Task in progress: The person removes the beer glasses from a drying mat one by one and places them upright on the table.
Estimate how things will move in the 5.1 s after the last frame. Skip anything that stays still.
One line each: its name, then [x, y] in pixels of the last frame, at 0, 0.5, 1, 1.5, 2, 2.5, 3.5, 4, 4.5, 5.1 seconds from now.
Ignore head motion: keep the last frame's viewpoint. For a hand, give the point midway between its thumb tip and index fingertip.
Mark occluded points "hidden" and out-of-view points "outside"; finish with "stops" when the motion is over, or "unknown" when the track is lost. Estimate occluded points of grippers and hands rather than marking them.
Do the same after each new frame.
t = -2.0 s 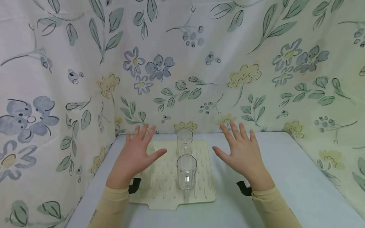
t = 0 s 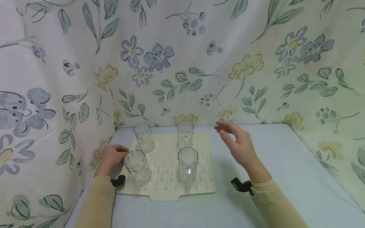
clear glass beer mug: [188, 165] [188, 165] [188, 165] [188, 165] [186, 163] [186, 163] [202, 148] [211, 143] [219, 139] [218, 140]
left hand: [127, 153] [127, 153] [128, 152] [128, 151] [128, 151] [127, 151] [127, 152] [127, 152] [121, 146] [124, 125]
right hand: [218, 128] [200, 140] [190, 152] [187, 157] [186, 158] [187, 158] [205, 143] [214, 138] [221, 135] [220, 136]

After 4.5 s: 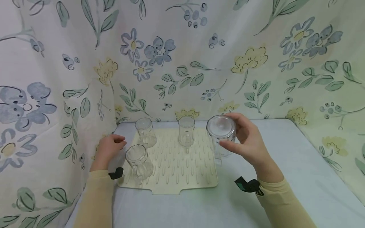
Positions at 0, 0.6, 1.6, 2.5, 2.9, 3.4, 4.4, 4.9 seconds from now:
clear glass beer mug: [220, 135] [220, 136] [213, 140] [209, 141] [209, 141] [208, 141] [208, 139] [205, 133]
left hand: [123, 142] [125, 121] [185, 125] [213, 139] [212, 141] [210, 141] [210, 138] [204, 134]
right hand: [222, 131] [221, 131] [212, 138] [207, 143] [206, 143] [206, 143] [206, 140] [211, 138]

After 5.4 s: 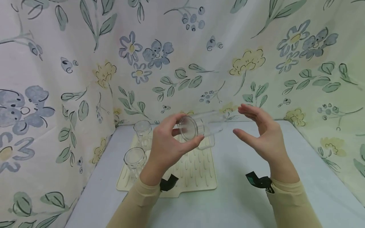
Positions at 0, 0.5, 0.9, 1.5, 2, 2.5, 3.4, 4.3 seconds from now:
clear glass beer mug: [202, 126] [200, 118] [202, 117] [204, 118] [207, 119] [209, 119] [213, 116] [215, 115]
left hand: [196, 128] [191, 122] [191, 122] [194, 124] [197, 125] [198, 125] stops
right hand: [239, 121] [246, 115] [239, 118] [216, 131] [213, 136] [214, 135] [224, 128] [230, 127]

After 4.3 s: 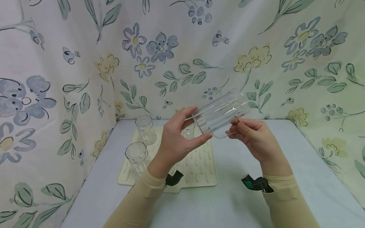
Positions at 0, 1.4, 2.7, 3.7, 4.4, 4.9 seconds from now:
clear glass beer mug: [220, 113] [240, 105] [232, 127] stops
left hand: [205, 122] [188, 113] [182, 110] [182, 110] [158, 103] [126, 100]
right hand: [235, 125] [252, 119] [236, 133] [236, 138] [235, 138] [245, 133]

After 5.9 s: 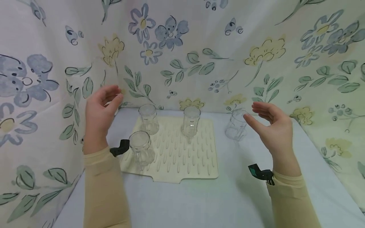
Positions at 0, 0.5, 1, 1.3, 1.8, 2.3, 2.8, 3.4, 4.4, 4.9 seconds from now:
clear glass beer mug: [191, 122] [191, 122] [191, 122] [191, 122] [191, 122] [191, 122] [190, 121] [190, 121] [192, 117] [195, 113]
left hand: [118, 90] [119, 97] [124, 108] [127, 112] [128, 115] [133, 121] stops
right hand: [251, 110] [243, 111] [232, 114] [218, 111] [203, 108] [195, 112] [192, 114] [192, 115] [195, 111] [198, 110]

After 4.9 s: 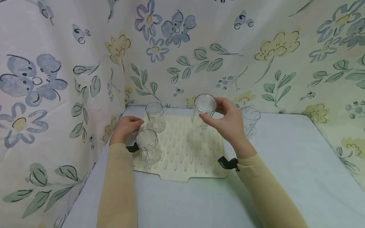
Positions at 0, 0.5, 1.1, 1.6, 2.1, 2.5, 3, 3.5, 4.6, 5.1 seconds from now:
clear glass beer mug: [202, 111] [210, 110] [227, 115] [242, 113] [253, 112] [255, 111] [260, 112] [256, 117] [259, 119] [258, 121]
left hand: [140, 121] [140, 121] [140, 121] [141, 121] [131, 112] [123, 99] [124, 89] [136, 90] [180, 105] [200, 115]
right hand: [206, 108] [212, 108] [227, 114] [242, 113] [250, 110] [251, 111] [254, 111] [248, 114] [239, 120] [237, 122]

